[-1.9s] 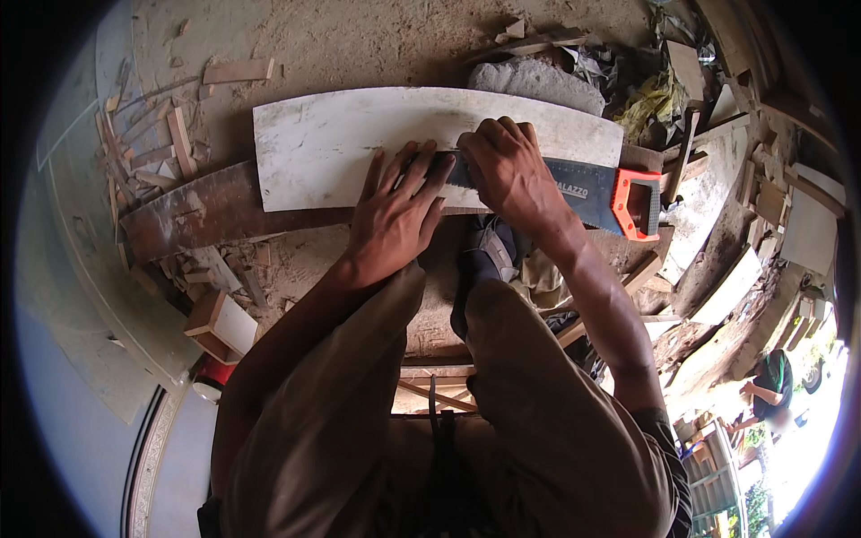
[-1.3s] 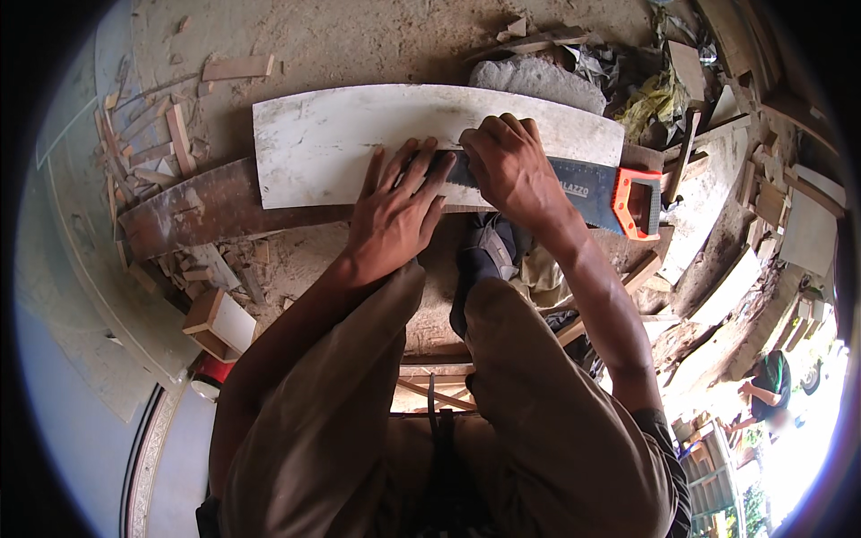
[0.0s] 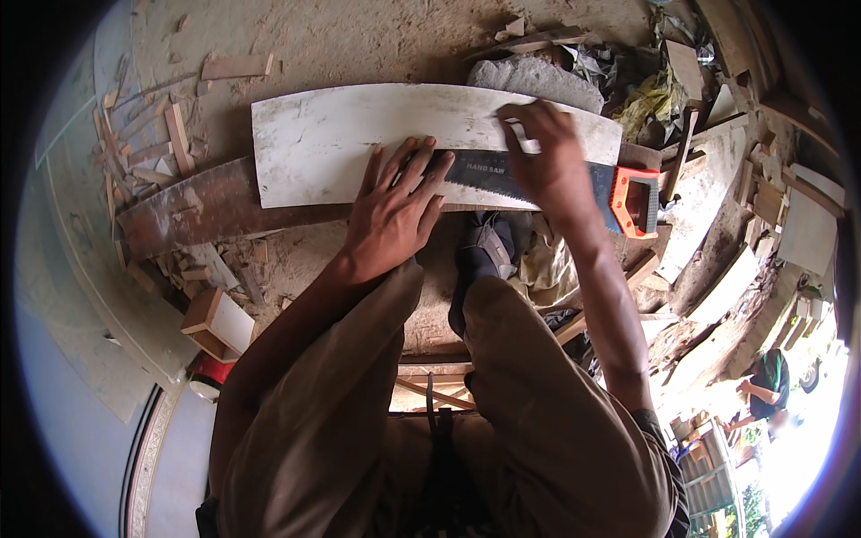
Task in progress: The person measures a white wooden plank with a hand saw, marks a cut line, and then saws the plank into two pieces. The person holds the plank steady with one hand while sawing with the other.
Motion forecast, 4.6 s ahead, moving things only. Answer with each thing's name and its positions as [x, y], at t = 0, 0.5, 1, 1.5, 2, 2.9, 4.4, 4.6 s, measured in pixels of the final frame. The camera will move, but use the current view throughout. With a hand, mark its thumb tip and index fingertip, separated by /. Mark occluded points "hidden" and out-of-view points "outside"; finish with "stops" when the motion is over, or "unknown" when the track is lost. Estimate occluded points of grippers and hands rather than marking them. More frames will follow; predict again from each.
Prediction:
hand saw with orange handle: [589, 190] [552, 182] [546, 190] [526, 151] [435, 44] [285, 127] [322, 132] [327, 142]
white wooden plank: [433, 129] [433, 129] [433, 129] [433, 129] [433, 129] [440, 145] [445, 155] [450, 132]
left hand: [435, 200]/[448, 154] [424, 203]/[428, 152] [421, 190]/[426, 154] [354, 193]/[313, 155] [477, 212]/[446, 146] [168, 156]/[170, 164] [275, 137]/[230, 137] [274, 145]/[234, 136]
right hand: [510, 134]/[504, 117] [663, 181]/[664, 175] [655, 209]/[665, 205] [665, 205]/[656, 202] [511, 141]/[499, 138] [555, 139]/[550, 137] [517, 165]/[517, 157] [511, 170]/[516, 160]

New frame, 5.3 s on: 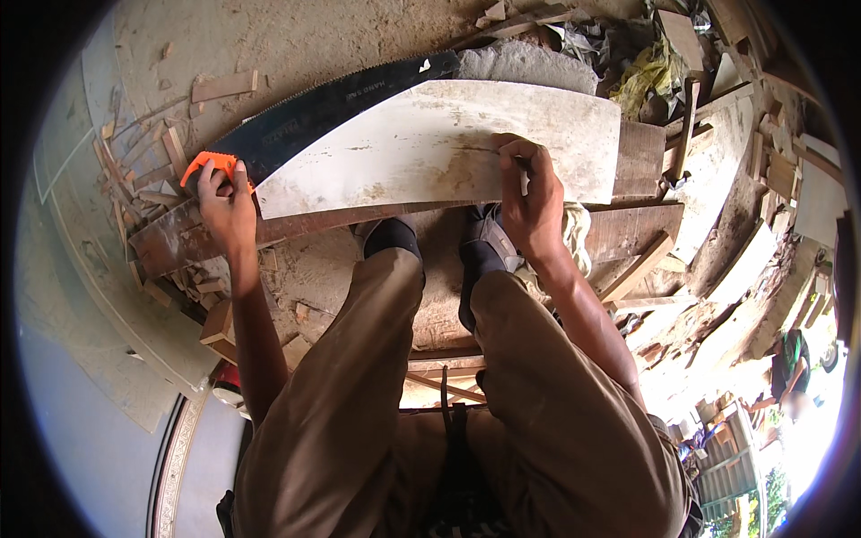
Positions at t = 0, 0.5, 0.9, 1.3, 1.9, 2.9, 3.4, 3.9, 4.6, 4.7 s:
hand saw with orange handle: [301, 121] [301, 124] [320, 147] [321, 145] [318, 138] [315, 124] [318, 125] [316, 126] stops
left hand: [241, 162]/[215, 159] [244, 166]/[219, 159] [249, 168]/[223, 158] [249, 168]/[225, 159] [248, 163]/[226, 157] [241, 135]/[224, 126] [247, 134]/[230, 124] [243, 140]/[226, 129] [412, 156]/[397, 103] [408, 154]/[396, 103]
right hand: [505, 162]/[512, 152] [508, 163]/[511, 151] [505, 160]/[509, 149] [502, 160]/[504, 151] [495, 157]/[496, 142] [493, 166]/[493, 148] [497, 168]/[500, 152] [501, 155]/[498, 145] [488, 157]/[489, 143] [488, 157]/[489, 143]

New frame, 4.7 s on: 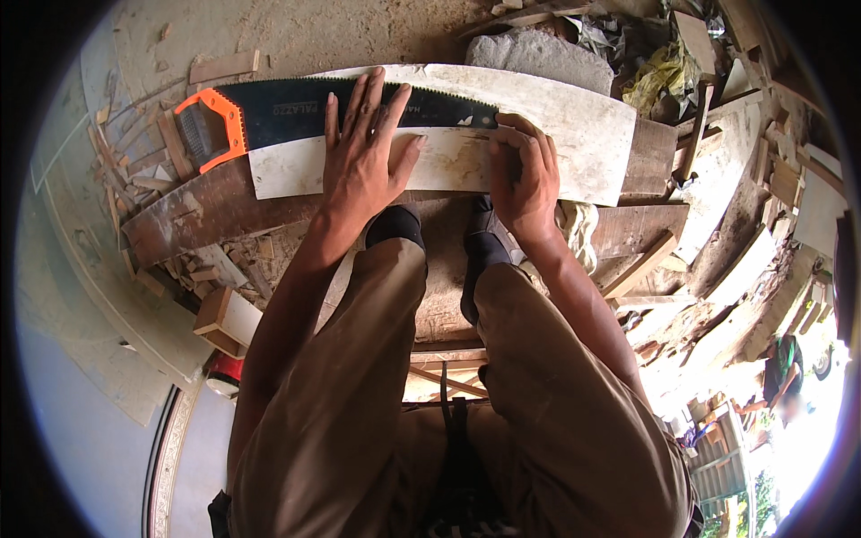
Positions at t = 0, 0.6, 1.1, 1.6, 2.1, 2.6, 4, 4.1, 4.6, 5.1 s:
hand saw with orange handle: [315, 109] [309, 124] [298, 123] [290, 139] [296, 146] [313, 144] [302, 146] [321, 142] stops
white wooden plank: [447, 134] [443, 128] [441, 127] [438, 140] [441, 156] [450, 150] [441, 159] stops
small metal nail: hidden hidden hidden hidden hidden [465, 133] [500, 117] [499, 115] [521, 99] [501, 112]
left hand: [416, 139]/[406, 85] [415, 135]/[397, 86] [417, 133]/[382, 64] [410, 142]/[376, 76] [402, 135]/[381, 90] [460, 140]/[467, 121] [375, 136]/[371, 105] [341, 130]/[328, 102] [253, 153]/[222, 144] [247, 150]/[218, 146]
right hand: [500, 145]/[502, 131] [511, 118]/[510, 103] [510, 72]/[509, 59] [509, 87]/[510, 69] [478, 148]/[470, 135] [466, 175]/[449, 152] [503, 123]/[507, 115] [504, 120]/[509, 112] [531, 108]/[532, 104] [506, 118]/[510, 113]

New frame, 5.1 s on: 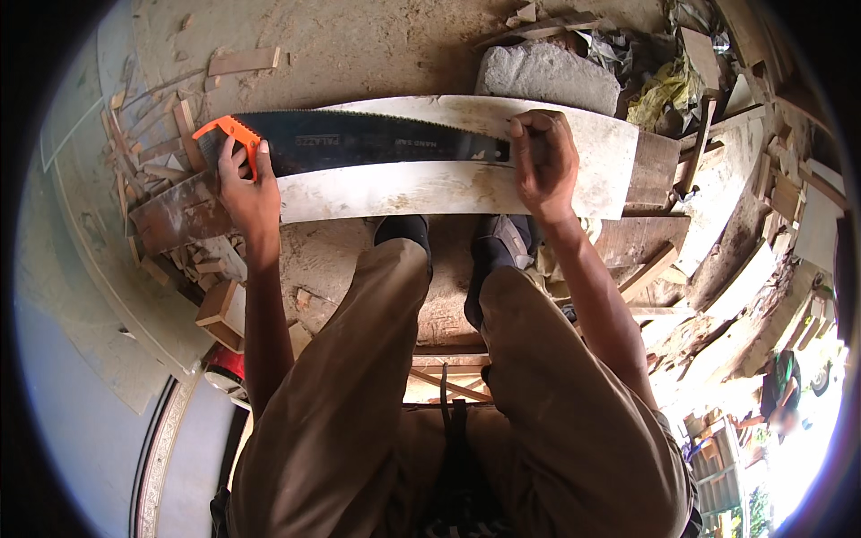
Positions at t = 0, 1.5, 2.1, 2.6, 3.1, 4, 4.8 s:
small metal nail: [513, 121] hidden hidden hidden [473, 157] [473, 155] [475, 149]
left hand: [264, 144]/[234, 138] [267, 142]/[236, 136] [289, 146]/[247, 128] [443, 198]/[441, 147] [447, 219]/[460, 156] [444, 216]/[464, 165] [445, 211]/[463, 158]
right hand: [517, 127]/[522, 122] [500, 169]/[502, 151] [497, 167]/[499, 150] [497, 175]/[501, 152] [483, 173]/[485, 158] [479, 179]/[479, 163] [479, 172]/[479, 155]

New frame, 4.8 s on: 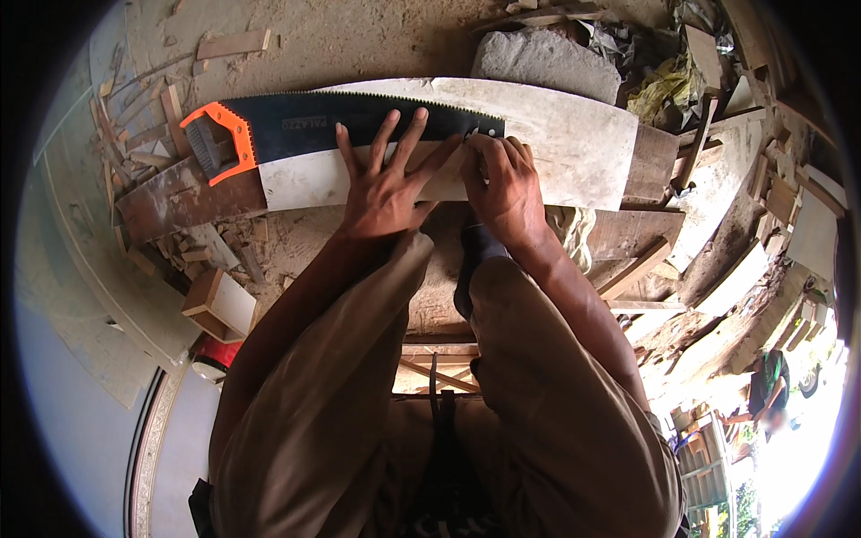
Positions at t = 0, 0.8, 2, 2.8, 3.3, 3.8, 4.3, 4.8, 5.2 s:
right hand: [473, 159]/[473, 141] [466, 165]/[475, 154] [471, 159]/[474, 151] [467, 161]/[472, 155] [468, 156]/[474, 151] [469, 158]/[475, 152] [468, 159]/[473, 152] [468, 159]/[473, 152] [457, 180]/[459, 170]

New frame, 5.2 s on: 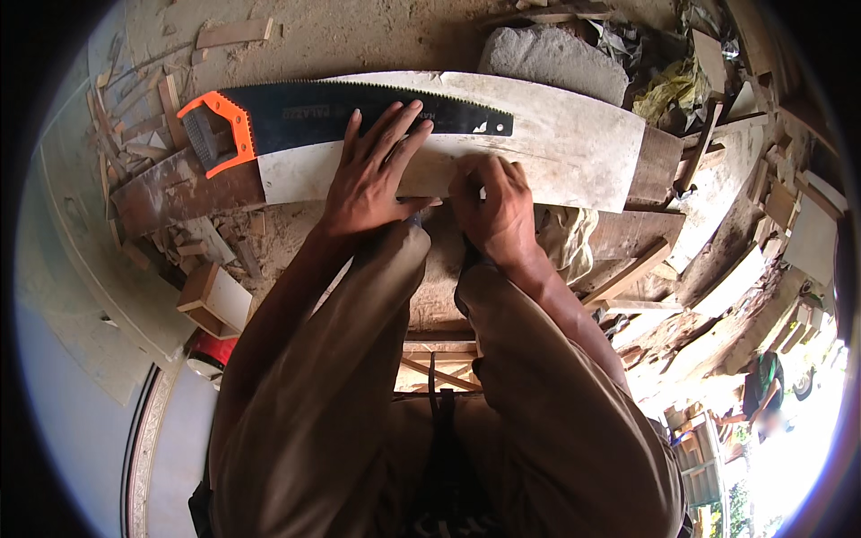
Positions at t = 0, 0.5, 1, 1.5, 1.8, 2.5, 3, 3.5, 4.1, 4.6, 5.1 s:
left hand: [429, 199]/[430, 121] [430, 197]/[427, 123] [435, 197]/[445, 134] [436, 195]/[449, 133] [438, 194]/[450, 132] [435, 195]/[444, 125] [424, 140]/[435, 81] [426, 132]/[432, 83] [429, 136]/[437, 86] stops
right hand: [462, 176]/[464, 166] [457, 164]/[458, 158] [459, 154]/[461, 147] [455, 156]/[459, 152] [456, 153]/[460, 148] [458, 146]/[464, 143] [463, 155]/[470, 151] [459, 155]/[463, 151] stops

